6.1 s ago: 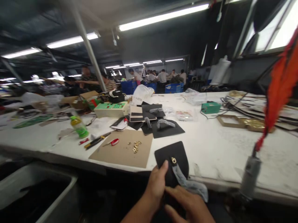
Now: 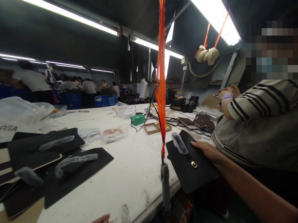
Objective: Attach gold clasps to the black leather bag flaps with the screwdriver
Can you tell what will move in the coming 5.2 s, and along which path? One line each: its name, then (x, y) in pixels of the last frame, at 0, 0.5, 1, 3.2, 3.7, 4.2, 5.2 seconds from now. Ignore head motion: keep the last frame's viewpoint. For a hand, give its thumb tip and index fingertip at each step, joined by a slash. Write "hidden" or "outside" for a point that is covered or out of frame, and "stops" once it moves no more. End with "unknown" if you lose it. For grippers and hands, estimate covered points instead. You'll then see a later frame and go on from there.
black leather bag flap with beige lining: (191, 161) (179, 117) hidden hidden hidden hidden (184, 125)
black leather bag flap with beige lining: (74, 173) (74, 173) (74, 173) hidden hidden hidden outside
right hand: (189, 143)/(188, 146) (184, 114)/(185, 117) unknown

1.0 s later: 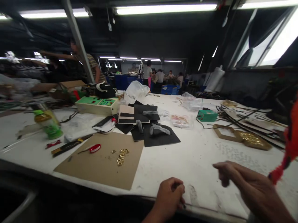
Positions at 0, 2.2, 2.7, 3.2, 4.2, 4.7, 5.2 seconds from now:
black leather bag flap with beige lining: (161, 135) hidden hidden hidden (178, 220) outside outside
gold clasp: (113, 151) hidden hidden (153, 158) outside outside outside

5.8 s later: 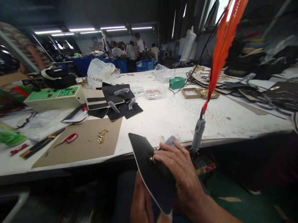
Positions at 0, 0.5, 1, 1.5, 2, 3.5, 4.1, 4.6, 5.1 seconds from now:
gold clasp: (153, 159) (157, 171) hidden hidden hidden hidden hidden hidden hidden
right hand: (164, 174)/(155, 160) (167, 184)/(158, 171) (158, 152)/(157, 152) (153, 142)/(151, 141) (152, 145)/(154, 144) (223, 124)/(222, 123) unknown

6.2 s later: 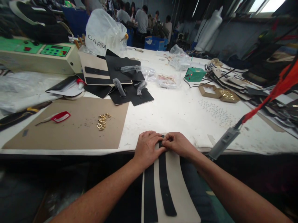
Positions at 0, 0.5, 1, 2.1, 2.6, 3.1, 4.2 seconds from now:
gray electric screwdriver: (224, 142) (224, 142) (224, 142) (197, 120) (190, 121) (186, 122) (184, 125)

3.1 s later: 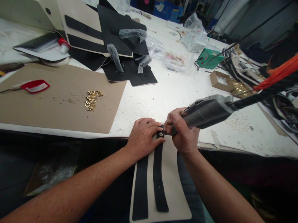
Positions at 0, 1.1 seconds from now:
right hand: (172, 113)/(172, 120) (166, 122)/(168, 130)

